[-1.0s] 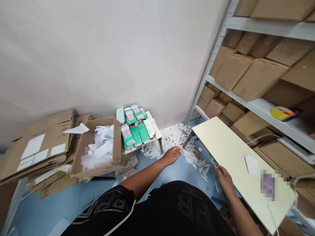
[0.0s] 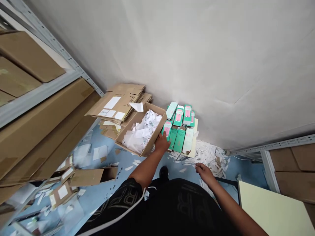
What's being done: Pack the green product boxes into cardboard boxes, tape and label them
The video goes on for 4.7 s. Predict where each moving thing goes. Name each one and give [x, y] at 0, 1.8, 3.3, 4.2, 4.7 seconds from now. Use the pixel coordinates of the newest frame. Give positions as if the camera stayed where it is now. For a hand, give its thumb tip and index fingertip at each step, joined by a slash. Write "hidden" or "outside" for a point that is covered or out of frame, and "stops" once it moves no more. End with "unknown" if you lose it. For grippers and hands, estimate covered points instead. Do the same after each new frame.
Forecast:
green product box: [167, 129] outside outside outside outside
left hand: [170, 141]/[165, 132] outside outside outside outside
right hand: [196, 166]/[194, 165] outside outside outside outside

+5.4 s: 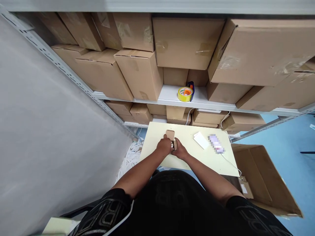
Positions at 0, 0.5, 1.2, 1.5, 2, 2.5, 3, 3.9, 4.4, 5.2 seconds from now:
pale blue bottle with metal lid: [172, 145] [172, 145] [165, 136] [167, 136] [169, 134] [179, 137] [184, 142] [169, 139] [173, 136] [173, 136]
left hand: [172, 149]/[169, 144] [171, 150]/[170, 142] [160, 131]/[158, 123] [154, 128]/[155, 119] [170, 129]/[169, 125] [182, 134]/[177, 126] [187, 141]/[180, 132] [172, 147]/[169, 133] [167, 144]/[164, 142] [167, 144]/[166, 143]
right hand: [171, 153]/[174, 139] [170, 152]/[172, 144] [169, 151]/[173, 139] [183, 141]/[178, 139] [179, 146]/[174, 140] [191, 147]/[183, 143] [196, 153]/[186, 148] [167, 131]/[177, 120] [173, 132]/[184, 121] [172, 136]/[182, 127]

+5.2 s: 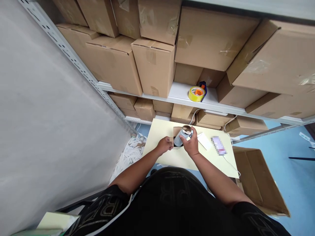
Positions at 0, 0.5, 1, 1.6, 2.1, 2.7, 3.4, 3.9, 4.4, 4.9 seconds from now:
pale blue bottle with metal lid: [183, 136] [178, 139] [178, 141] [179, 142] [179, 142] [179, 142] [179, 142] hidden hidden hidden
left hand: [173, 143]/[172, 142] [175, 142]/[173, 141] [173, 142]/[173, 141] [173, 143]/[173, 141] [173, 144]/[173, 142] [175, 142]/[174, 141] [176, 139]/[176, 139] [178, 137]/[179, 133] [177, 144]/[179, 139] [175, 148]/[176, 135]
right hand: [181, 136]/[190, 127] [177, 143]/[181, 135] [186, 146]/[185, 146] [184, 147]/[185, 147] [182, 149]/[182, 149] [183, 145]/[184, 147] [182, 145]/[182, 139] [181, 144]/[180, 139] [181, 144]/[181, 138] [180, 147]/[181, 138]

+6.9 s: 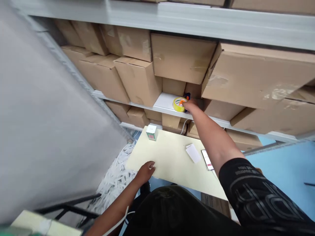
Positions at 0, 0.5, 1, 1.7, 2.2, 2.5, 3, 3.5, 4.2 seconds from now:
tape dispenser with yellow roll: [181, 104] [180, 144] [180, 154] [180, 166] stops
left hand: [153, 167]/[155, 164] [144, 188]/[146, 184] [138, 201]/[140, 195] [127, 227]/[130, 218] outside outside unknown
right hand: [183, 99]/[188, 102] [183, 146]/[183, 140] unknown

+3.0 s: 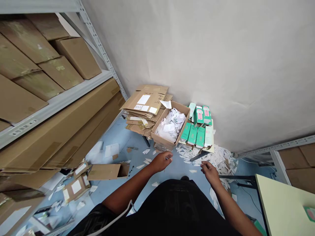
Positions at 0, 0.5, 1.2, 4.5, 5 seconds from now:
cardboard box with white labels and handwriting: [145, 101] [145, 101] [146, 99] outside outside
left hand: [172, 160]/[174, 157] [152, 118]/[151, 111] [148, 113]/[150, 108] outside outside
right hand: [202, 164]/[201, 163] [193, 138]/[192, 139] [189, 141]/[188, 143] outside outside

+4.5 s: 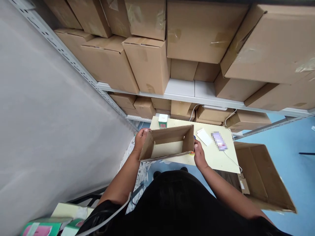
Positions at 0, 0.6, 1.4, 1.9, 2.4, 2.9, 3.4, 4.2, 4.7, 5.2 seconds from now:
tape dispenser with yellow roll: [193, 151] [193, 151] [193, 151] [193, 151] [193, 151] [193, 151] [196, 144] [147, 151] [150, 151] [160, 146]
cardboard box with white labels and handwriting: [168, 142] [167, 144] [168, 140] [166, 140] [163, 143] [163, 148] [168, 148] [156, 157] [155, 157] [162, 152]
left hand: [146, 131]/[150, 130] [150, 134]/[150, 126] [152, 135]/[152, 128] [154, 140]/[152, 128] [142, 133]/[149, 138] [152, 146]/[154, 141] [158, 146]/[162, 143] [151, 142]/[157, 146] [160, 140]/[162, 143] [161, 139]/[163, 143]
right hand: [195, 145]/[191, 139] [189, 150]/[191, 139] [183, 144]/[186, 131] [190, 151]/[184, 141] [181, 150]/[185, 141] [176, 153]/[177, 146] [199, 149]/[202, 147] [173, 151]/[170, 142] [175, 151]/[172, 142] [179, 150]/[177, 141]

